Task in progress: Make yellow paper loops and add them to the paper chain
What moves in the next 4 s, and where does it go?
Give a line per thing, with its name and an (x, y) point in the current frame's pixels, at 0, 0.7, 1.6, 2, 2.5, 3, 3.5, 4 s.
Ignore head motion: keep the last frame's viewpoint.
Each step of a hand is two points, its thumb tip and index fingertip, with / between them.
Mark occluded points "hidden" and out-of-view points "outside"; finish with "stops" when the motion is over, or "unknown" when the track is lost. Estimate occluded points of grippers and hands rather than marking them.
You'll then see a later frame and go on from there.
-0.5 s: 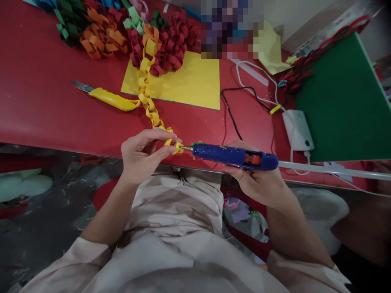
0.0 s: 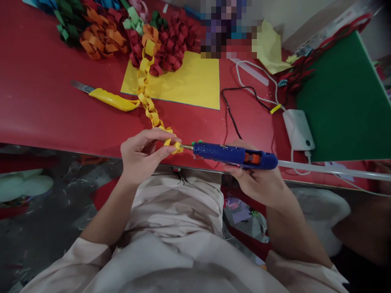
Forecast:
blue hot glue gun: (233, 155) (237, 155) (252, 132) stops
yellow paper chain: (148, 104) (149, 104) (152, 95) (153, 94) (149, 96) (154, 97) (157, 101) (159, 101)
left hand: (178, 149)/(172, 138) (178, 148)/(173, 138) (181, 132)/(174, 124) (178, 132)/(172, 125) (174, 132)/(172, 121) (172, 132)/(175, 128) (170, 135)/(183, 135) (181, 138)/(175, 129)
right hand: (222, 166)/(219, 158) (224, 165)/(220, 157) (250, 155)/(261, 146) (189, 141)/(203, 122) (180, 132)/(196, 121) (180, 135)/(192, 127) (182, 137)/(190, 127) (190, 136)/(187, 125)

